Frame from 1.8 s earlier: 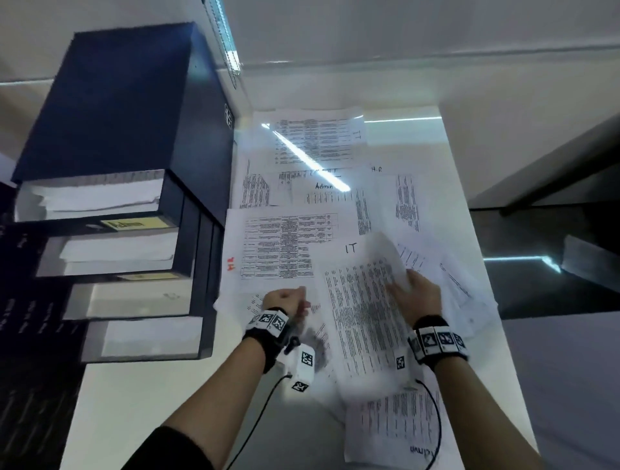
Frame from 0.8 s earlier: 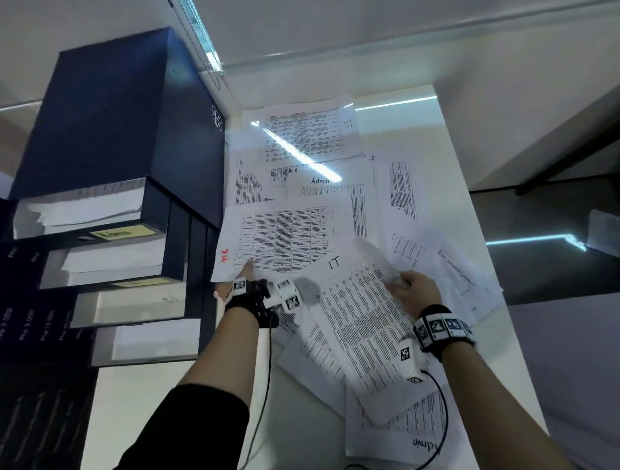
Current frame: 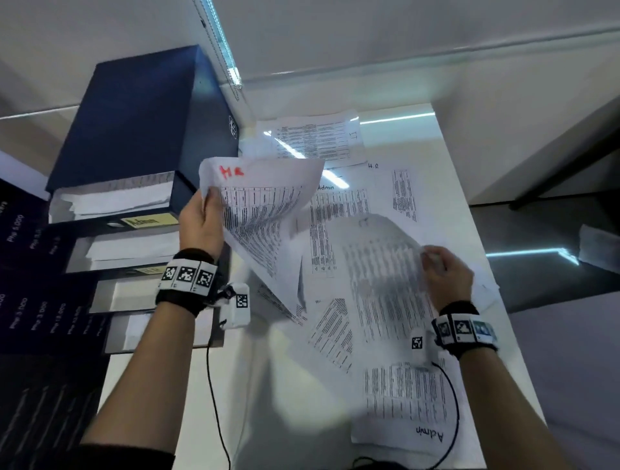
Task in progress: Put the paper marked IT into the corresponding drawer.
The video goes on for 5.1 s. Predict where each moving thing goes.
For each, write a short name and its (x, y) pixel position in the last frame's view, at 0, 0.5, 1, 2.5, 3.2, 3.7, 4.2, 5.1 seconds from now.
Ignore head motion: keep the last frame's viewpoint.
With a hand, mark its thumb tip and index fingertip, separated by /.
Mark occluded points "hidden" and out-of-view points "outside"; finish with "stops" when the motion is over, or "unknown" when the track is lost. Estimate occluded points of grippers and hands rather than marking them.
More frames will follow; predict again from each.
paper marked IT: (386, 291) (390, 253) (342, 337) (113, 338) (93, 309) (100, 276) (108, 417) (122, 379)
paper marked HR in red: (263, 223) (285, 257) (296, 320) (45, 330) hidden hidden (135, 247) (135, 247)
left hand: (212, 189)/(222, 201) (241, 201)/(243, 211) (310, 305)/(298, 297) (32, 319)/(66, 317) (76, 291)/(85, 279) (80, 261)/(72, 247) (57, 399)/(81, 390) (67, 384)/(88, 389)
right hand: (425, 258)/(421, 254) (447, 230)/(446, 225) (382, 305)/(386, 300) (153, 308)/(158, 295) (114, 270)/(127, 265) (116, 243)/(131, 252) (139, 386)/(160, 375) (180, 358)/(179, 371)

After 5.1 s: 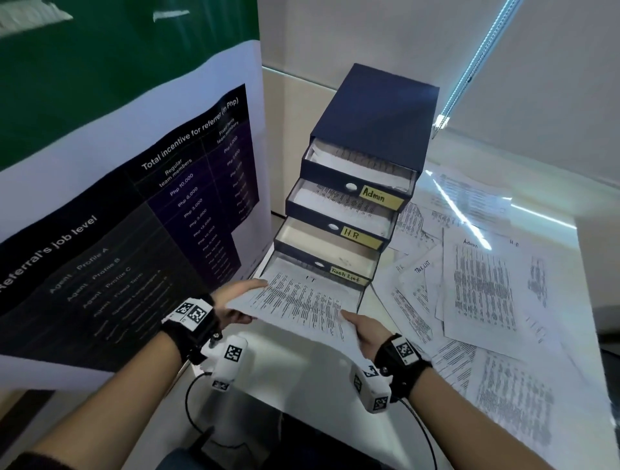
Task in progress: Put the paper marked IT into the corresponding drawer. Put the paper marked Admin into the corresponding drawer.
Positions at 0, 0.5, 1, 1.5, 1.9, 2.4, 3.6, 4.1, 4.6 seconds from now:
paper marked IT: (300, 305) (311, 289) (311, 282) (323, 284) stops
paper marked Admin: (484, 289) (484, 289) (484, 289) (484, 289) (484, 289) (483, 286) (497, 332) (469, 332) (492, 295)
left hand: (272, 286)/(269, 298) (287, 269)/(272, 268) (280, 277)/(285, 274) (305, 289)/(297, 273) (434, 285)/(431, 278) (451, 294)/(439, 286) (424, 336)/(409, 316) (442, 314)/(413, 291) (462, 296)/(447, 307)
right hand: (344, 314)/(331, 324) (341, 306)/(347, 308) (331, 302)/(336, 305) (375, 309)/(370, 305) (508, 325)/(523, 327) (510, 324)/(516, 324) (541, 376)/(540, 368) (533, 355)/(529, 349) (533, 313)/(528, 313)

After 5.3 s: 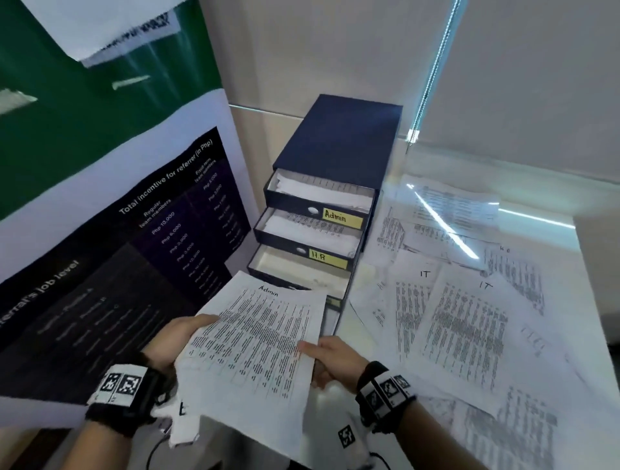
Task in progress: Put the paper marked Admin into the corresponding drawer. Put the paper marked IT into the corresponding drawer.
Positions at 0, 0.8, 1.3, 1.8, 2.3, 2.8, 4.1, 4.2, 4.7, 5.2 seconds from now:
paper marked Admin: (254, 347) (213, 337) (303, 227) (314, 202) (331, 195) (320, 191) stops
paper marked IT: (465, 334) (465, 334) (465, 334) (465, 334) (465, 334) (463, 333) (494, 351) (494, 351) (500, 350) (595, 322)
bunch of papers marked IT: (409, 305) (409, 305) (409, 305) (409, 305) (409, 305) (409, 305) (427, 327) (428, 324) (427, 281) (438, 288)
left hand: (218, 320)/(226, 327) (187, 281)/(210, 289) (255, 217)/(263, 211) (284, 182)/(283, 176) (303, 185)/(299, 177) (425, 306)/(419, 295) (422, 301)/(423, 298) (424, 296)/(418, 295) (432, 263)/(414, 249) (438, 260)/(424, 259)
right hand: (294, 343)/(296, 361) (265, 339)/(269, 365) (344, 220)/(342, 230) (337, 227)/(351, 208) (369, 212)/(369, 202) (487, 357)/(521, 360) (522, 367)/(525, 366) (522, 366)/(525, 366) (538, 365)/(532, 364) outside

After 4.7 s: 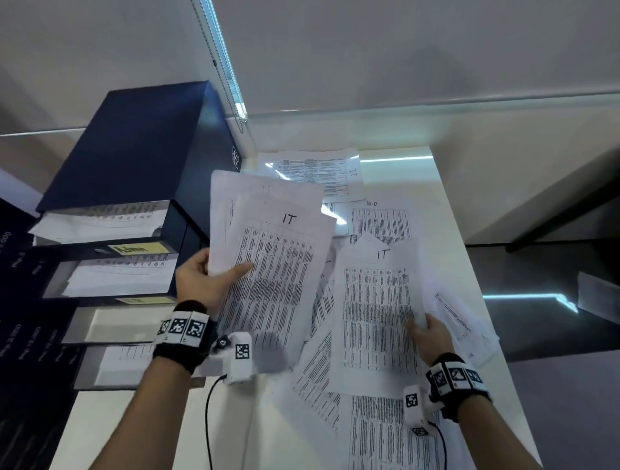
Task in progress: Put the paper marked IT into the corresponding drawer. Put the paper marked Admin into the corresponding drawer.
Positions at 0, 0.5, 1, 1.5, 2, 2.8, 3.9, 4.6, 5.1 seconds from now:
paper marked IT: (378, 315) (435, 264) (331, 341) (319, 291) (313, 287) (48, 401) (117, 387) (141, 367) (141, 367)
bunch of papers marked IT: (269, 281) (279, 287) (273, 340) (250, 267) (311, 287) (62, 399) (128, 384) hidden hidden
left hand: (251, 267)/(233, 256) (249, 265)/(243, 265) (267, 317)/(263, 333) (288, 301)/(270, 302) (271, 278)/(268, 295) outside (69, 392)/(77, 375) (96, 360)/(99, 359) (324, 385)/(310, 357)
right hand: (409, 320)/(407, 319) (459, 287)/(460, 285) (372, 338)/(373, 329) (365, 306)/(373, 271) (350, 307)/(359, 285) (100, 388)/(90, 368) (125, 439)/(138, 424) (267, 363)/(271, 356) (408, 408)/(457, 381)

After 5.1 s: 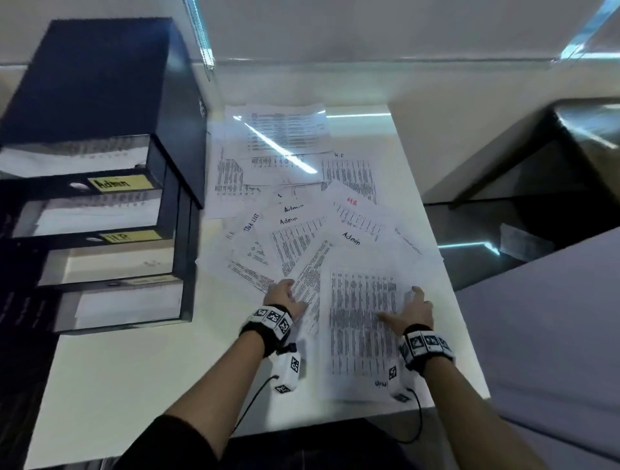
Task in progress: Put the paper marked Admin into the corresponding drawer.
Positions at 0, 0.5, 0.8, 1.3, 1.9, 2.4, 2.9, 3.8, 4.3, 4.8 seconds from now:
paper marked Admin: (361, 325) (401, 256) (343, 267) (332, 260) (332, 263) (321, 281) (310, 302) (305, 273) (280, 261) (351, 172)
bunch of papers marked Admin: (318, 271) (323, 286) (272, 248) (273, 241) (272, 234) (278, 224) (297, 224) (303, 261) (279, 250) (375, 123)
left hand: (306, 304)/(291, 286) (297, 298)/(284, 303) (295, 305)/(280, 303) (290, 267)/(274, 278) (291, 271)/(267, 275) (295, 275)/(284, 285) (274, 278)/(258, 296) (275, 240)/(262, 234) (246, 229)/(245, 233) (300, 182)/(294, 175)
right hand: (376, 314)/(413, 291) (407, 281)/(404, 286) (350, 305)/(324, 311) (344, 257)/(351, 248) (341, 270)/(356, 253) (339, 274)/(348, 273) (323, 283)/(339, 261) (326, 248)/(331, 234) (291, 218)/(280, 189) (373, 172)/(379, 164)

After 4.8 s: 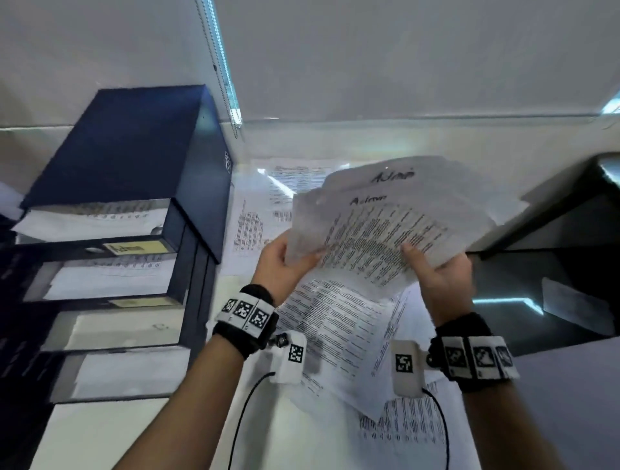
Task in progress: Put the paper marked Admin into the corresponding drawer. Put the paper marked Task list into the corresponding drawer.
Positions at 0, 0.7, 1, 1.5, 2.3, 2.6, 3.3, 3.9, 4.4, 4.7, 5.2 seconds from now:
paper marked Admin: (378, 240) (256, 263) (163, 346) (89, 285) (122, 218) (127, 222) (101, 221) stops
bunch of papers marked Admin: (407, 194) (251, 277) (141, 374) (38, 308) (83, 222) hidden hidden hidden hidden hidden hidden
paper marked Task list: (334, 329) (334, 329) (334, 329) (334, 329) (334, 329) (334, 329) (317, 320) (389, 328) (383, 313) (388, 334) (307, 256)
paper marked HR in red: hidden hidden hidden hidden hidden hidden hidden (284, 305) (310, 313) (309, 318) (332, 391)
left hand: (322, 255)/(316, 245) (195, 267)/(163, 242) (54, 365)/(51, 335) outside (33, 236)/(30, 219) (62, 232)/(58, 207) (291, 336)/(272, 336) (333, 336)/(304, 300) (289, 335)/(282, 332) (294, 346)/(249, 308) (277, 284)/(255, 285)
right hand: (404, 247)/(411, 238) (295, 281)/(310, 229) (176, 371)/(170, 318) (105, 277)/(114, 253) (126, 209)/(131, 202) (293, 262)/(299, 255) (358, 299)/(373, 318) (410, 343)/(434, 329) (404, 336)/(421, 321) (411, 348)/(440, 302) (354, 257)/(358, 233)

